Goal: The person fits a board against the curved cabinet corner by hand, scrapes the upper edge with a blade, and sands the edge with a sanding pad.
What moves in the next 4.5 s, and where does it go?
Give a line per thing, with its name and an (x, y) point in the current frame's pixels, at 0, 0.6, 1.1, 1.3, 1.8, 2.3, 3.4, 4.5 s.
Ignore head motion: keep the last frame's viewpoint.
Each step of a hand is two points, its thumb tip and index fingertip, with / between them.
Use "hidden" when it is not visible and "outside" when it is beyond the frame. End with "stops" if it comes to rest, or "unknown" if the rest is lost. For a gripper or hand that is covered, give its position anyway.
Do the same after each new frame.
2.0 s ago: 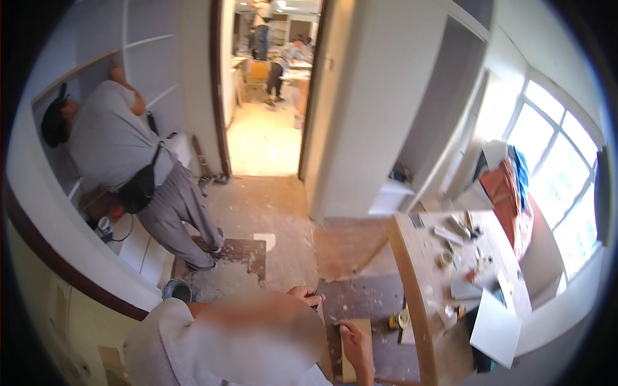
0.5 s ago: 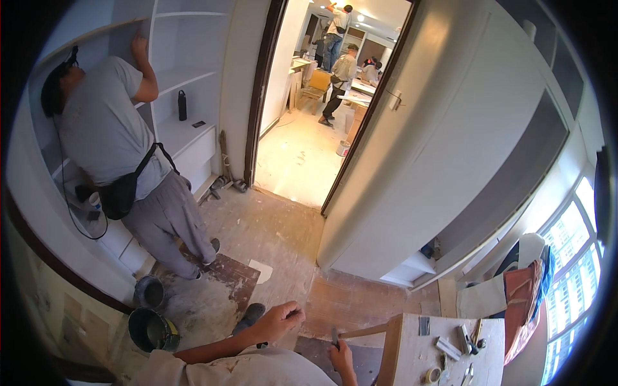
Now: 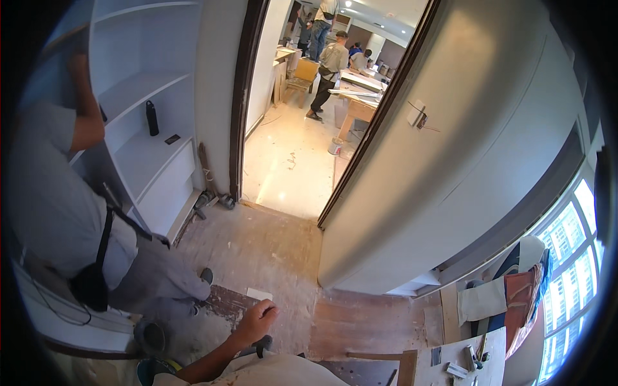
metal file with black handle: (391, 377) (358, 322) (333, 279) (335, 282) hidden hidden hidden hidden
left hand: (278, 311)/(276, 313) (278, 259)/(281, 259) (290, 205)/(290, 209) (289, 189)/(289, 193) (283, 166)/(279, 170) (291, 164)/(290, 166) (328, 66)/(332, 68) (330, 90)/(330, 100)
right hand: (344, 365)/(345, 364) (335, 304)/(335, 304) (333, 281)/(333, 281) (331, 281)/(332, 285) (325, 259)/(327, 262) (322, 270)/(324, 273) (330, 286)/(329, 290) (330, 296)/(331, 299)

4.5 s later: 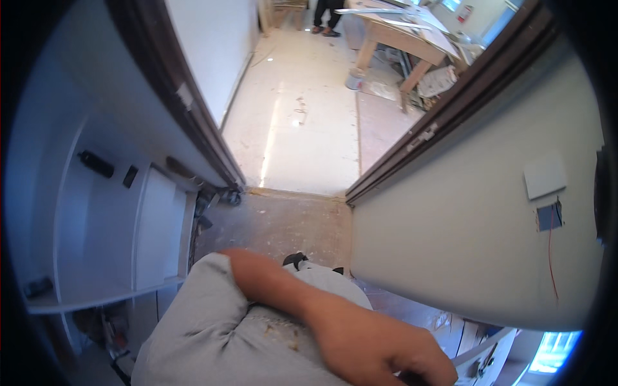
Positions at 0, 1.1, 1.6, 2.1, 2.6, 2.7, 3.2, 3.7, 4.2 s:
metal file with black handle: hidden (366, 239) (356, 165) (373, 150) (367, 147) (368, 143) (358, 152) (283, 146) (257, 165)
left hand: outside (317, 127)/(315, 135) (318, 71)/(319, 77) (296, 29)/(297, 32) (302, 20)/(303, 24) (314, 17)/(314, 20) (366, 22)/(365, 24) (386, 53)/(383, 53) (367, 87)/(373, 94)
right hand: (362, 317)/(363, 318) (364, 240)/(363, 246) (357, 165)/(358, 171) (366, 153)/(366, 155) (367, 148)/(367, 149) (368, 144)/(367, 145) (362, 148)/(362, 150) (285, 140)/(285, 145) (264, 167)/(261, 162)

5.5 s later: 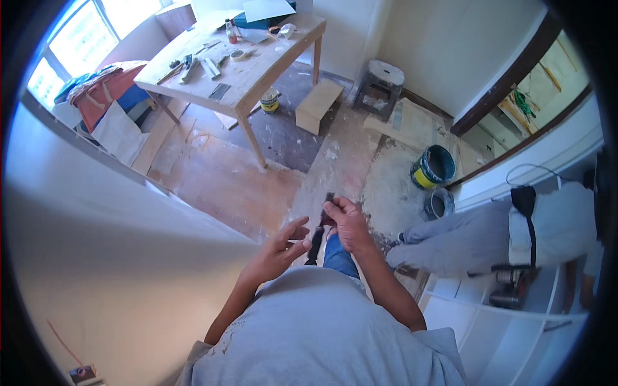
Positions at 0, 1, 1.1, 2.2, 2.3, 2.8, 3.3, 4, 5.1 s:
white laminate board: (267, 9) (267, 9) (267, 9) (268, 28) (269, 22) (267, 7) outside outside hidden
metal file with black handle: (321, 229) (311, 33) (299, 32) (295, 35) stops
left hand: (309, 241)/(307, 218) (309, 42)/(305, 41) (302, 36)/(299, 35) (255, 39)/(259, 49) (253, 29)/(256, 35) (257, 14)/(256, 16) outside outside outside
right hand: (327, 201)/(325, 200) (400, 151)/(400, 155) (407, 157)/(407, 161) (419, 110)/(419, 113) (415, 107)/(414, 109) (403, 52)/(401, 55) (402, 66)/(403, 70) outside unknown

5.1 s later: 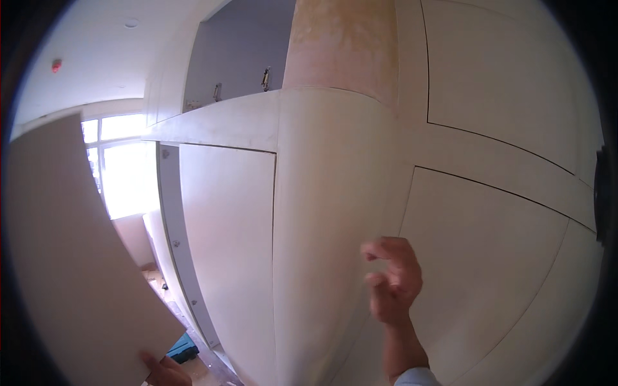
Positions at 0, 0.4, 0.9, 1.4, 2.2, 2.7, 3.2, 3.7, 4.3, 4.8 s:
white laminate board: (77, 265) (80, 215) (256, 124) (327, 62) (345, 41) (335, 40) (340, 46) (334, 42) (337, 43) (341, 48)
left hand: (135, 349)/(131, 341) (170, 362)/(149, 335) (78, 363)/(70, 292) outside/(247, 2) outside outside outside (296, 57)/outside (292, 79)/(300, 11) (287, 77)/(320, 22)
right hand: (369, 270)/(371, 246) (171, 304)/(178, 214) (400, 141)/(380, 132) (421, 62)/(406, 62) (386, 86)/(383, 68) (377, 100)/(384, 77) (373, 104)/(387, 62) (374, 102)/(387, 47) (379, 104)/(392, 46) (380, 98)/(390, 45)

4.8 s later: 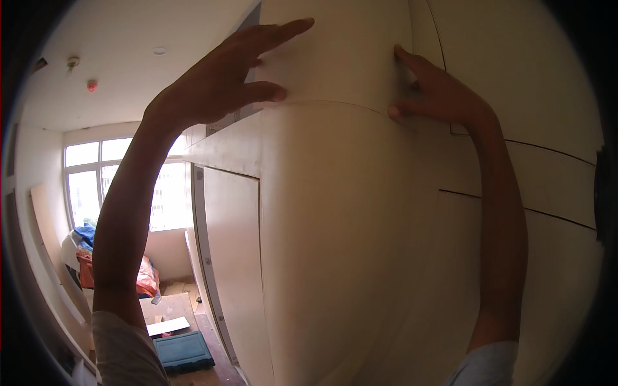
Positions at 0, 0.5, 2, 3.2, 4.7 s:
white laminate board: (336, 53) (336, 55) (326, 52) (333, 51) (338, 71)
left hand: (276, 91)/(299, 27) (274, 92)/(302, 47) (292, 103)/(305, 54) (276, 100)/(291, 45) (274, 102)/(281, 45)
right hand: (395, 107)/(401, 44) (372, 108)/(403, 53) (381, 105)/(411, 50) (376, 108)/(404, 51) (411, 121)/(398, 52)

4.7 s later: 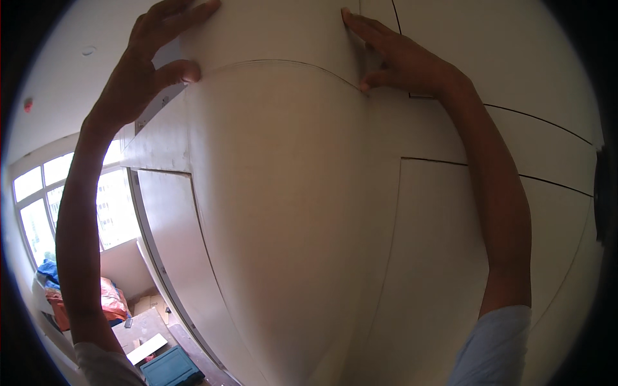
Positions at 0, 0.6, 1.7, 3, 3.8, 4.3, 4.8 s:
white laminate board: (275, 31) (273, 34) (289, 13) outside outside outside outside
left hand: (197, 76)/(207, 7) (202, 75)/(206, 11) (196, 77)/(204, 6) (341, 76)/(344, 44) (366, 84)/(360, 60) (356, 80)/(359, 58) (369, 85)/(363, 62)
right hand: (363, 83)/(348, 9) (374, 84)/(360, 20) (370, 83)/(351, 22) (341, 151)/(351, 120) (338, 119)/(358, 97) (336, 113)/(356, 93) (342, 107)/(358, 99)

